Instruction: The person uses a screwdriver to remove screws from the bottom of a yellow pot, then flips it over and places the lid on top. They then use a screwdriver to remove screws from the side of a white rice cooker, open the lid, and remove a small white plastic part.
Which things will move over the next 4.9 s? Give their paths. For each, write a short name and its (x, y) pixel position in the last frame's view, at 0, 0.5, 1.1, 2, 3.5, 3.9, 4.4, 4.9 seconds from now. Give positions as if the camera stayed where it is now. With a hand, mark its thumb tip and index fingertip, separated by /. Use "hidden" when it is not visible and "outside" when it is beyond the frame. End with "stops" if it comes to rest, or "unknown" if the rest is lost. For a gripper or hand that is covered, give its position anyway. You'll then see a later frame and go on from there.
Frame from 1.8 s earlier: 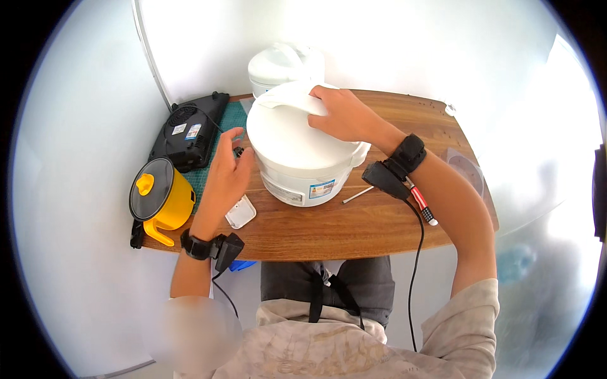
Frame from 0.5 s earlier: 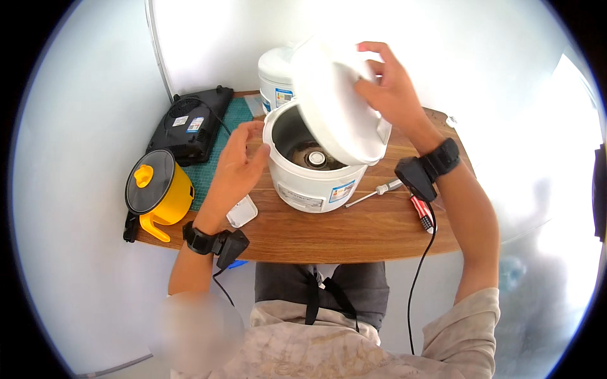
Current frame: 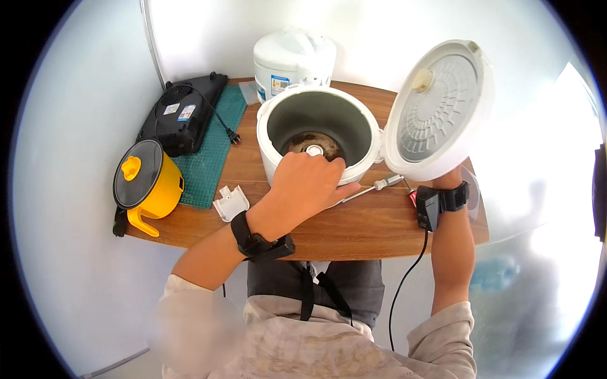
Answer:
white rice cooker with hinged lid: (319, 140) (317, 143) (319, 144) (336, 138) (321, 130) stops
left hand: (352, 189)/(327, 176) (361, 190)/(334, 182) (360, 190)/(334, 182) (320, 174)/(321, 145) (310, 165)/(301, 147) (301, 162)/(295, 145) (302, 166)/(299, 147) (301, 164)/(302, 143)
right hand: (452, 105)/(440, 94) (451, 102)/(438, 96) (442, 94)/(429, 90) (352, 62)/(342, 67) (317, 66)/(302, 74) (315, 49)/(303, 72) (326, 46)/(310, 66) (327, 45)/(309, 65)

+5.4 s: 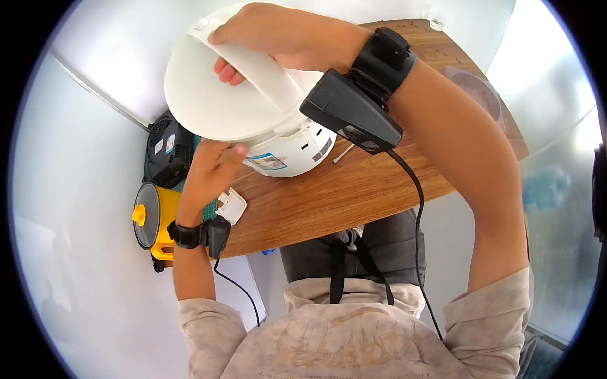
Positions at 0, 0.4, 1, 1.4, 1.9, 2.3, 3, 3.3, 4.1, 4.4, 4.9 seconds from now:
white rice cooker with hinged lid: (258, 106) (264, 105) (272, 108) (278, 108) (279, 98) (275, 99) (275, 101) (269, 101) (268, 103) (267, 107) (264, 112)
left hand: (247, 151)/(242, 136) (232, 139)/(224, 139) (233, 142)/(200, 121) (253, 153)/(205, 112) (234, 132)/(201, 96) (228, 109)/(207, 85) (230, 118)/(207, 88) (233, 124)/(207, 90) (219, 145)/(201, 103) (220, 167)/(201, 112) (222, 184)/(201, 123)
right hand: (207, 39)/(214, 57) (225, 63)/(233, 48) (243, 65)/(237, 57) (325, 71)/(322, 44) (320, 97)/(322, 59) (328, 101)/(330, 61) (332, 103)/(332, 61) (331, 109)/(329, 65) (325, 113)/(324, 69) (324, 122)/(322, 72) (319, 136)/(316, 76)

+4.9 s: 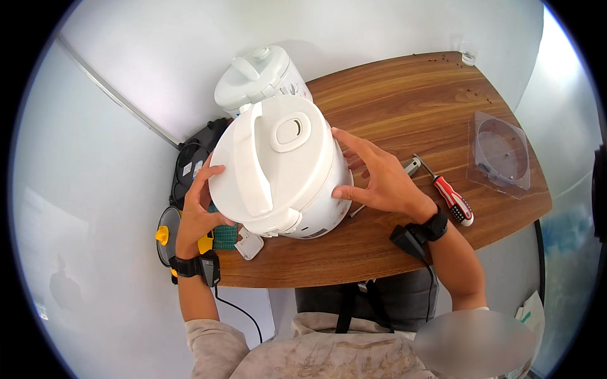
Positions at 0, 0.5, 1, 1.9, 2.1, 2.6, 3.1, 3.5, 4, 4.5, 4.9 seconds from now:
white rice cooker with hinged lid: (281, 166) (280, 167) (281, 168) (290, 174) (287, 174) (291, 175) (284, 173) stops
small white plastic hinge cover: (249, 244) (249, 244) (249, 244) (249, 244) (249, 244) (249, 244) (246, 242) (243, 239) (246, 241) (258, 243) (268, 253)
left hand: (240, 227)/(223, 166) (227, 185)/(220, 154) (225, 170)/(221, 146) (234, 168)/(241, 150) (232, 169)/(240, 151) (228, 173)/(233, 153) (239, 250)/(237, 242) (244, 253)/(242, 252) (243, 254)/(242, 235) (256, 255)/(252, 238) (273, 263)/(267, 249)
right hand: (332, 196)/(334, 131) (336, 188)/(334, 130) (337, 184)/(339, 128) (241, 141)/(244, 108) (241, 144)/(253, 108) (241, 137)/(247, 102) (419, 193)/(414, 173) (454, 222)/(454, 208) (404, 244)/(401, 237) (287, 278)/(286, 261) (268, 264)/(271, 254)

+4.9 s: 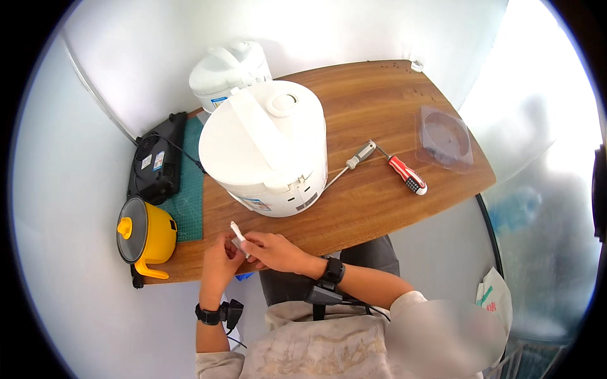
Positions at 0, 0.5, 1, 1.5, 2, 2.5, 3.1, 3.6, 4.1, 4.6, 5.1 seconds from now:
white rice cooker with hinged lid: (266, 149) (266, 149) (266, 149) (265, 146) (267, 140) (273, 135) stops
small white plastic hinge cover: (239, 239) (255, 242) (307, 206) (300, 193) (303, 177) (307, 169) stops
small metal screw: hidden hidden hidden hidden hidden hidden (312, 198) (289, 239) (293, 243) (314, 198) (313, 168)
left hand: (242, 252)/(234, 238) (262, 255)/(253, 238) (235, 200)/(239, 192) (278, 147)/(283, 140) (286, 137)/(290, 131) (280, 134)/(284, 126) (300, 194)/(296, 184) (284, 237)/(269, 226) (291, 246)/(279, 233) (276, 191)/(276, 180) (291, 171)/(299, 142)
right hand: (242, 249)/(242, 241) (256, 265)/(266, 243) (290, 230)/(324, 184) (283, 204)/(315, 172) (288, 190)/(319, 157) (288, 188)/(321, 146) (317, 207)/(315, 194) (296, 245)/(292, 235) (299, 248)/(299, 240) (314, 204)/(318, 198) (314, 176)/(317, 168)

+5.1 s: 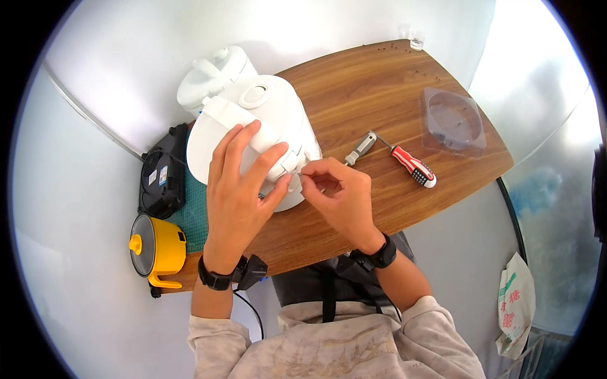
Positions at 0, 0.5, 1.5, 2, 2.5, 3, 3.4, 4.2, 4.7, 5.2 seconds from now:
white rice cooker with hinged lid: (254, 142) (255, 141) (263, 137) (272, 142) (270, 141) (267, 142) (268, 140) (261, 138) (255, 140) (250, 140)
red stars-and-stripes screwdriver: (407, 161) (407, 161) (407, 161) (402, 156) (401, 173) (360, 210) (355, 211) stops
left hand: (278, 178)/(279, 148) (282, 175)/(284, 150) (276, 172)/(278, 149) (273, 172)/(273, 147) (272, 174)/(272, 147) (273, 174)/(273, 147) (273, 174)/(274, 148) (279, 175)/(279, 150) (289, 175)/(286, 148) (290, 176)/(288, 151)
right hand: (303, 181)/(306, 172) (301, 175)/(303, 167) (298, 166)/(305, 167) (403, 164)/(408, 156) (405, 189)/(408, 174) (371, 227)/(372, 206) (367, 227)/(366, 206) (366, 232)/(372, 209) (354, 237)/(364, 204) (361, 221)/(350, 215)

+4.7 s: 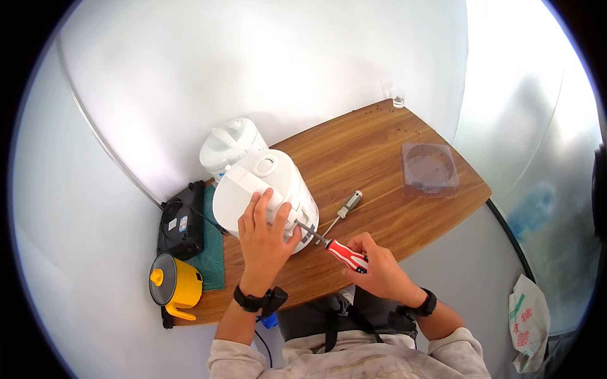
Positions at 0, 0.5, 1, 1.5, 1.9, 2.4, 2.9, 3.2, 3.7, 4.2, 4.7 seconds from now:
red stars-and-stripes screwdriver: (340, 252) (342, 254) (339, 249) (343, 253) (345, 255) (343, 246) (343, 249) (343, 240) (347, 244) (345, 241) (343, 238)
left hand: (291, 227)/(288, 206) (292, 228)/(289, 209) (297, 226)/(294, 209) (297, 227)/(294, 209) (297, 222)/(295, 207) (299, 220)/(298, 198) stops
right hand: (342, 271)/(349, 246) (346, 258)/(340, 256) (346, 270)/(356, 253) (348, 272)/(357, 251) (349, 272)/(362, 258) (350, 259)/(363, 245) (347, 263)/(359, 245) (352, 257)/(358, 244) (355, 265)/(366, 242) (352, 264)/(364, 243) (350, 260)/(362, 240)

